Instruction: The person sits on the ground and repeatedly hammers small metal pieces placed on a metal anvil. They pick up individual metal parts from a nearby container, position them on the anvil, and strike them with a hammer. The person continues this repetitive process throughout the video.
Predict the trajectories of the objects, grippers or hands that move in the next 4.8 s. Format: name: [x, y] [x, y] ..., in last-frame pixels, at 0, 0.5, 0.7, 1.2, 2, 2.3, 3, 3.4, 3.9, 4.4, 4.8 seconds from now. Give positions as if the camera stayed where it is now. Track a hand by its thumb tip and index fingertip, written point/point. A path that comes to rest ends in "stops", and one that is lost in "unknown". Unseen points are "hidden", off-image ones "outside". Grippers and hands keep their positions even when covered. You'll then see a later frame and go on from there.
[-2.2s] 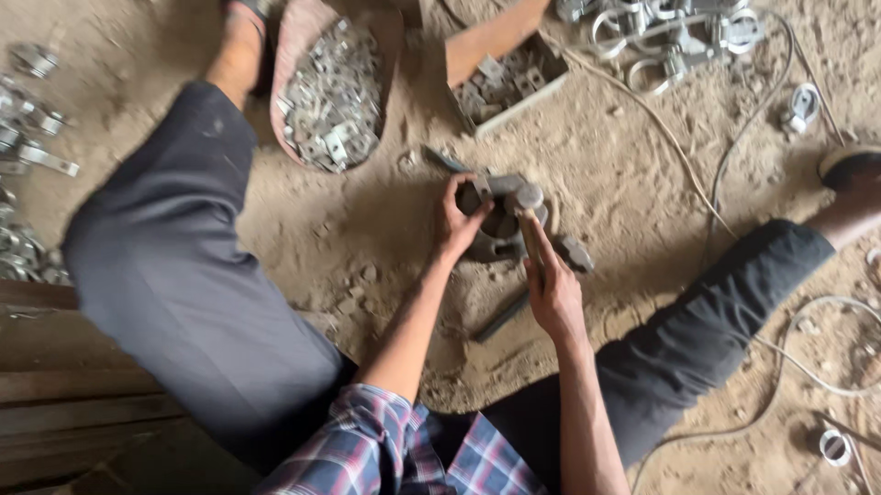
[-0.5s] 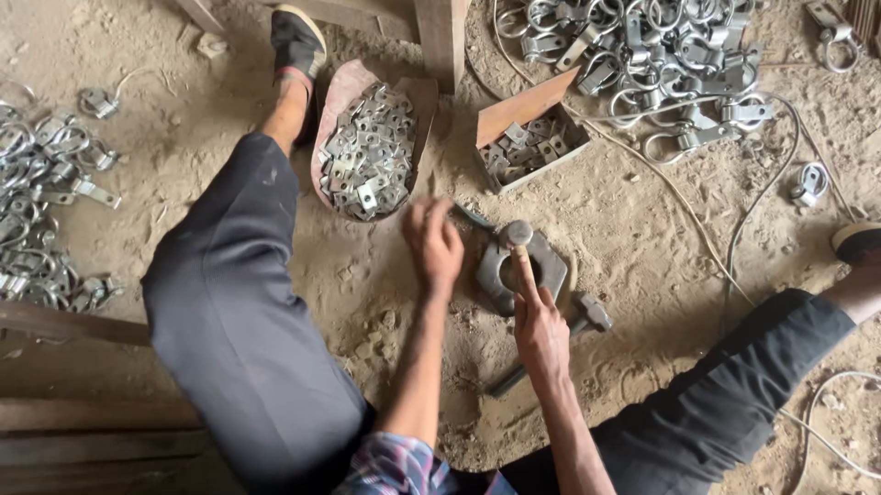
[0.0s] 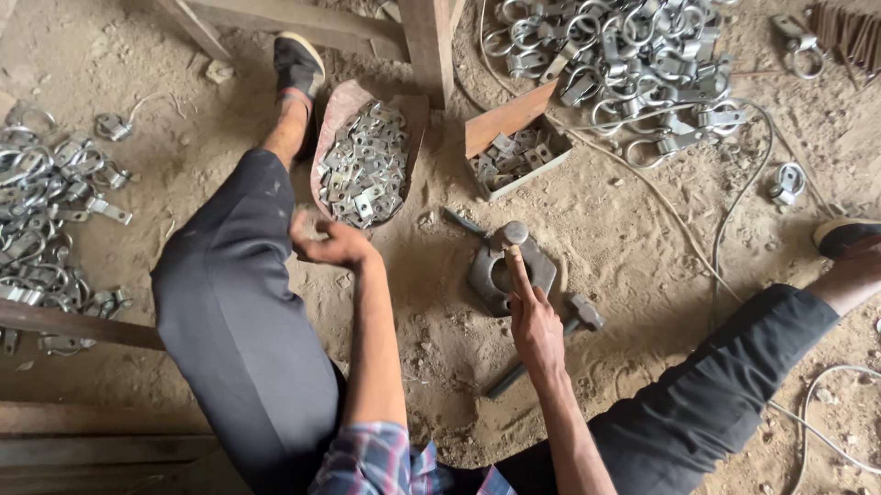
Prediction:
wooden-handled hammer: [515, 256] [533, 251] [548, 256] [554, 257] [553, 254] [557, 248] [522, 242] [539, 235] [507, 237] [539, 254] [553, 254]
left hand: [317, 220]/[306, 208] [495, 252]/[498, 225] [501, 254]/[500, 238] [506, 233]/[501, 229] [503, 238]/[498, 210] [473, 238]/[472, 209] [482, 242]/[475, 209] [470, 237]/[463, 201] [471, 237]/[461, 203] [487, 232]/[484, 212] [505, 251]/[499, 235]
right hand: [514, 294]/[522, 254] [535, 293]/[542, 262] [543, 297]/[554, 263] [549, 292]/[560, 257] [546, 288]/[559, 256] [547, 279]/[563, 248] [524, 279]/[533, 247] [538, 271]/[551, 240] [511, 274]/[515, 237] [531, 293]/[546, 260] [540, 294]/[563, 259]

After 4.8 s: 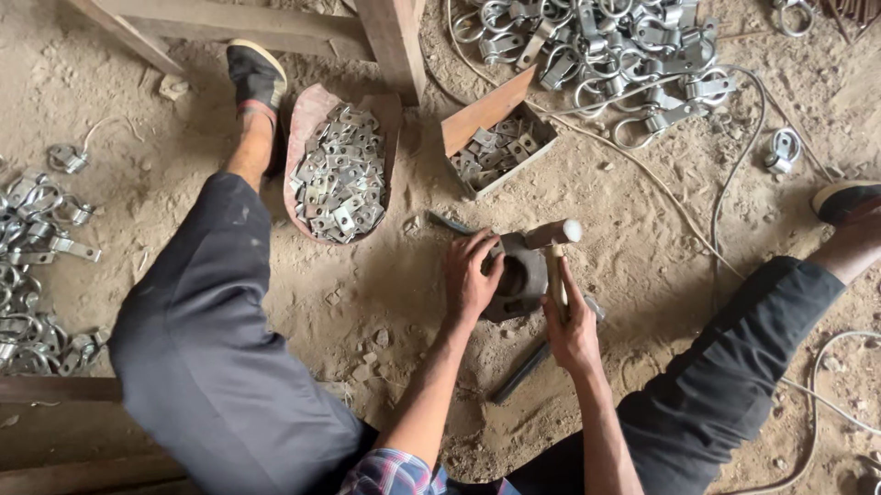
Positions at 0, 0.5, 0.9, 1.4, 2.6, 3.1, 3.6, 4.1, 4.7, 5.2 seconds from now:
wooden-handled hammer: [555, 254] [557, 266] [552, 270] stops
left hand: [503, 255]/[495, 238] [487, 245]/[486, 223] [481, 245]/[487, 232] stops
right hand: [545, 299]/[566, 259] [547, 311]/[573, 268] [544, 313]/[565, 274] [543, 309]/[561, 279] [553, 301]/[569, 269] stops

